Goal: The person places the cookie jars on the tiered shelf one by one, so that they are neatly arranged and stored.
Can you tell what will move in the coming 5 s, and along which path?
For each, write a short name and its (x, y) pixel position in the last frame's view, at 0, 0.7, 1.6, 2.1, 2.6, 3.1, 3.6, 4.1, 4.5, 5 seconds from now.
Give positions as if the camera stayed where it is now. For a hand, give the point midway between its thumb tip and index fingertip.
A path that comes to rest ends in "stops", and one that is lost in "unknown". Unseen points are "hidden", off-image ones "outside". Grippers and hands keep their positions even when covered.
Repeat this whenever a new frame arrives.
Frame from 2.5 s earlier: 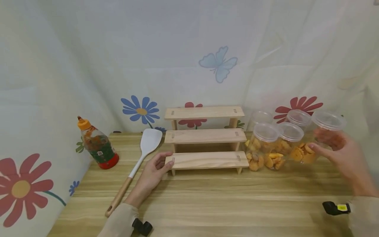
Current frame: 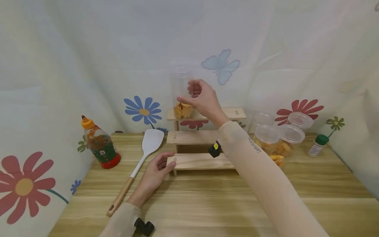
tall clear cookie jar: (285, 146) (285, 146) (285, 146) (285, 146) (285, 146) (284, 150) (284, 149) (283, 149) (290, 146) (307, 129)
right hand: (180, 91) (182, 93) (227, 92) (293, 108) (298, 131) (283, 140) (277, 146) (276, 150) (282, 147) (300, 130)

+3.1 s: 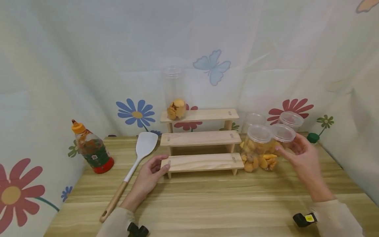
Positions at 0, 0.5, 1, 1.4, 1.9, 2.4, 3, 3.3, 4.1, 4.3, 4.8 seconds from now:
tall clear cookie jar: (275, 148) (275, 148) (275, 148) (281, 144) (296, 128) (299, 96) (237, 82) (215, 85) (200, 93) stops
right hand: (275, 139) (270, 146) (269, 150) (274, 146) (291, 129) (287, 99) (229, 84) (210, 87) (196, 94) (197, 93) (214, 87)

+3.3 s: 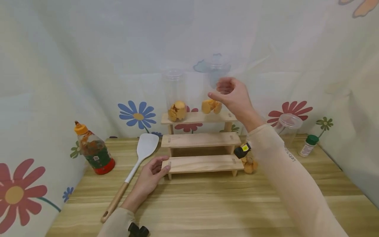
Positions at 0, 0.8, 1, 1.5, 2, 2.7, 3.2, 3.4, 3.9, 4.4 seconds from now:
tall clear cookie jar: (215, 87) (200, 95) stops
tall clear cookie jar: (252, 160) (252, 160) (252, 160) (252, 160) (252, 160) (255, 150) stops
right hand: (210, 89) (196, 96) (197, 95) (214, 89) (250, 103) (258, 135) (250, 142) (249, 143) (247, 149) (249, 148)

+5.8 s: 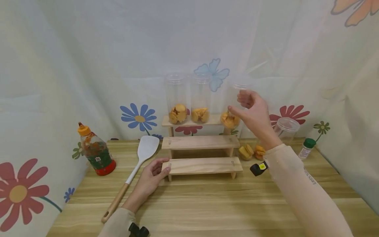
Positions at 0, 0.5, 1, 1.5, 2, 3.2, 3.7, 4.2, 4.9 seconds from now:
tall clear cookie jar: (236, 107) (227, 99) stops
right hand: (229, 100) (222, 96) (222, 95) (229, 94) (260, 101) (292, 121) (282, 129) (275, 135) (279, 130)

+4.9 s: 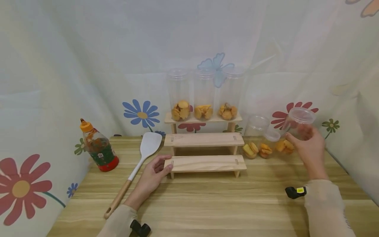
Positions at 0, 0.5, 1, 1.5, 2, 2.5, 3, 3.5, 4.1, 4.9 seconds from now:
medium clear cookie jar: (293, 132) (304, 119) (284, 119) (232, 123) (188, 120) (179, 121) stops
right hand: (286, 129) (294, 117) (273, 116) (226, 120) (184, 118) (174, 121) (174, 119) (179, 116) (218, 113) (278, 116)

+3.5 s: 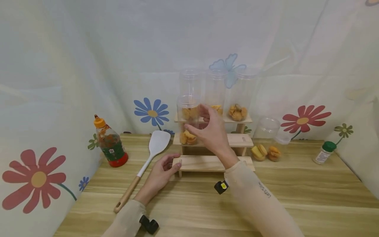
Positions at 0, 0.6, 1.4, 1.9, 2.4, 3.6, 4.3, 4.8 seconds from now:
small clear cookie jar: (278, 146) (278, 146) (278, 146) (278, 146) (278, 146) (290, 132) (289, 120) (237, 119)
right hand: (189, 115) (229, 114) (290, 118) (282, 132) (275, 140) (283, 130) (280, 119) (231, 117)

